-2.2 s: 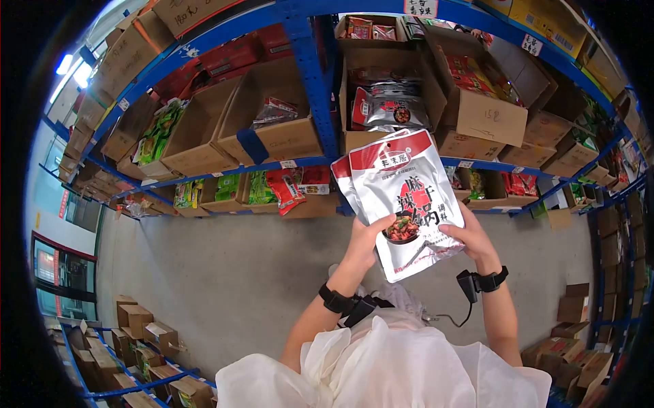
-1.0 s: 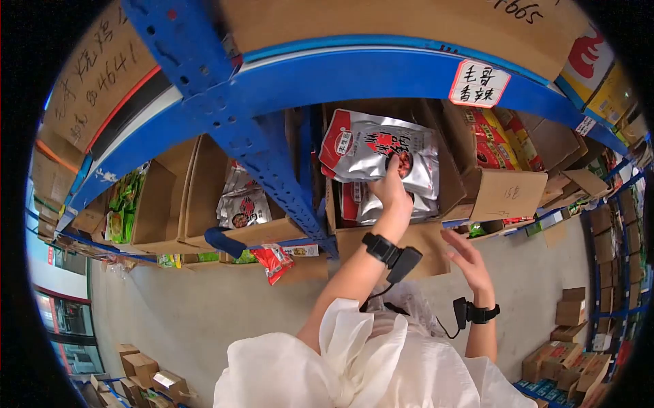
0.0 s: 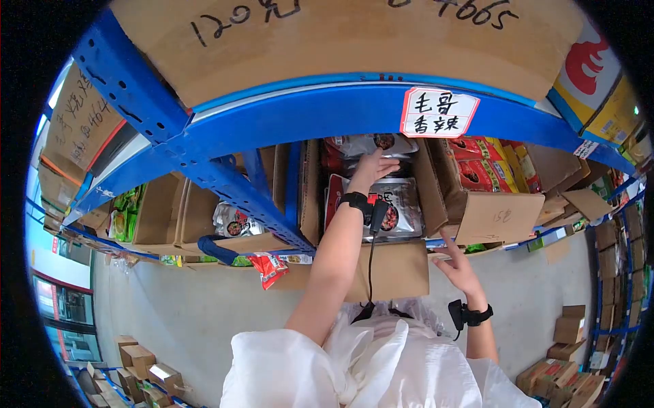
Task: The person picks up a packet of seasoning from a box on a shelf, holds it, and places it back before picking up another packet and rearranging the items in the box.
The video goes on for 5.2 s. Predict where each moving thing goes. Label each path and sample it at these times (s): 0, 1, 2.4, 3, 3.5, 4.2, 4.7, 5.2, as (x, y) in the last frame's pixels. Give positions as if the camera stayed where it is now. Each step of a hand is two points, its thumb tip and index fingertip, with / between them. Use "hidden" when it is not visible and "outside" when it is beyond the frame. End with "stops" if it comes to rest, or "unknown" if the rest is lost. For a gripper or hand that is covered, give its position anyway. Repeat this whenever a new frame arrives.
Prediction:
bunch of silver and red seasoning packets: (237, 216) (237, 216) (237, 216) (237, 216) (237, 216) (221, 205) (247, 203) (216, 210)
left hand: (380, 145)/(388, 156) (371, 153)/(385, 163) (406, 206)/(401, 200) (258, 299)/(258, 296) (202, 291)/(200, 286) (200, 237)/(202, 237) (180, 230)/(188, 231) (186, 251)/(183, 244)
right hand: (434, 263)/(444, 232) (439, 275)/(442, 254) (444, 283)/(438, 273) (270, 310)/(265, 303) (191, 209)/(194, 206) (228, 193)/(226, 187) (257, 183)/(259, 180) (224, 183)/(229, 179)

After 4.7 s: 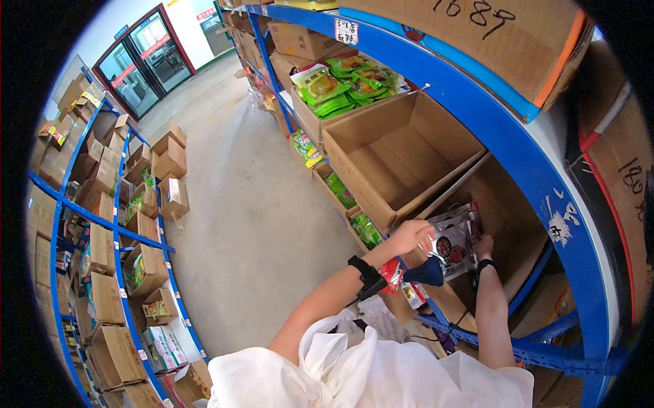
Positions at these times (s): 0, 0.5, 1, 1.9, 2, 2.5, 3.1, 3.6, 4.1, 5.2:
bunch of silver and red seasoning packets: (454, 239) (459, 241) (475, 264) outside outside outside outside (514, 394) (503, 405) outside
left hand: (431, 229)/(433, 238) (415, 255)/(420, 245) (402, 323)/(405, 304) outside/(411, 406) outside outside (512, 407)/(517, 398) (517, 384)/(523, 382) (503, 396)/(507, 392) outside/(496, 404)
right hand: (476, 238)/(479, 237) (487, 236)/(492, 237) (525, 267)/(531, 262) outside outside outside outside outside/(500, 405) outside outside

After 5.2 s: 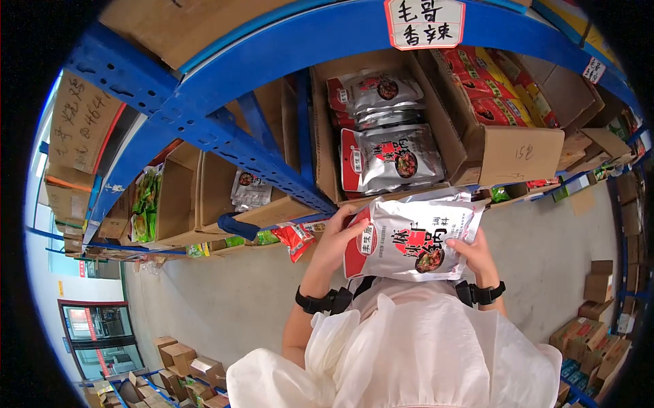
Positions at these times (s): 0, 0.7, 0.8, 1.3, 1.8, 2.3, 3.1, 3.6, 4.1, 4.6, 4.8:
bunch of silver and red seasoning packets: (413, 239) (416, 235) (418, 237) (411, 237) (416, 231) (428, 224) (416, 223) (405, 212) (395, 178) (390, 160) (390, 156)
left hand: (367, 219)/(365, 211) (363, 222)/(366, 200) (358, 230)/(368, 201) (354, 203)/(356, 207) (347, 188)/(354, 197) (367, 202)/(372, 191) (361, 183)/(368, 188) (330, 192)/(354, 183) (342, 165)/(346, 160) (351, 148)/(336, 130) (350, 144)/(334, 129)
right hand: (448, 241)/(452, 218) (451, 234)/(456, 212) (453, 234)/(457, 212) (446, 234)/(451, 212) (448, 234)/(455, 215) (464, 239)/(479, 216) (458, 230)/(466, 217) (441, 206)/(445, 193) (430, 166)/(439, 133) (416, 152)/(422, 126) (405, 190)/(402, 145)

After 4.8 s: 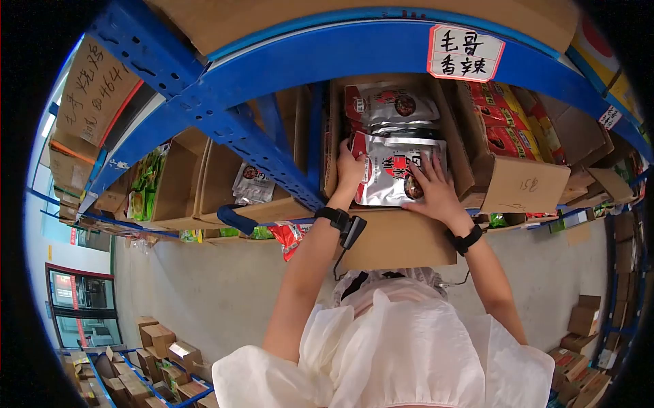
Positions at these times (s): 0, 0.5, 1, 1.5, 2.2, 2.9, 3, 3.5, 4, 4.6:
bunch of silver and red seasoning packets: (253, 183) (253, 183) (253, 183) (253, 183) (253, 183) (253, 183) (253, 183) (253, 183) (253, 183) (266, 165)
left hand: (361, 154)/(347, 137) (394, 175)/(388, 144) (391, 183)/(382, 153) (391, 194)/(384, 161) (390, 200)/(381, 166) (340, 247)/(337, 245) (315, 250)/(312, 246) (207, 210)/(207, 209) (200, 194)/(201, 195) (201, 192)/(199, 198)
right hand: (409, 207)/(413, 163) (415, 201)/(411, 157) (412, 203)/(409, 160) (411, 204)/(409, 163) (417, 211)/(417, 173) (402, 264)/(398, 255) (388, 275)/(383, 266) (240, 249)/(240, 240) (262, 169)/(268, 173) (278, 180)/(279, 175)

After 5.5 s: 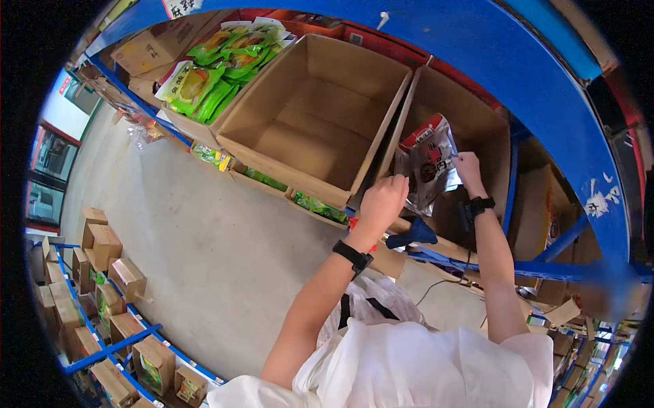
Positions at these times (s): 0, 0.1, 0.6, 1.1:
bunch of silver and red seasoning packets: (428, 163) (434, 161) (488, 245) (504, 341)
left hand: (407, 181)/(399, 186) (408, 182)/(400, 186) (458, 233)/(462, 231) (495, 339)/(496, 328)
right hand: (453, 159)/(458, 163) (461, 159)/(465, 162) (525, 258)/(519, 256) (525, 351)/(522, 345)

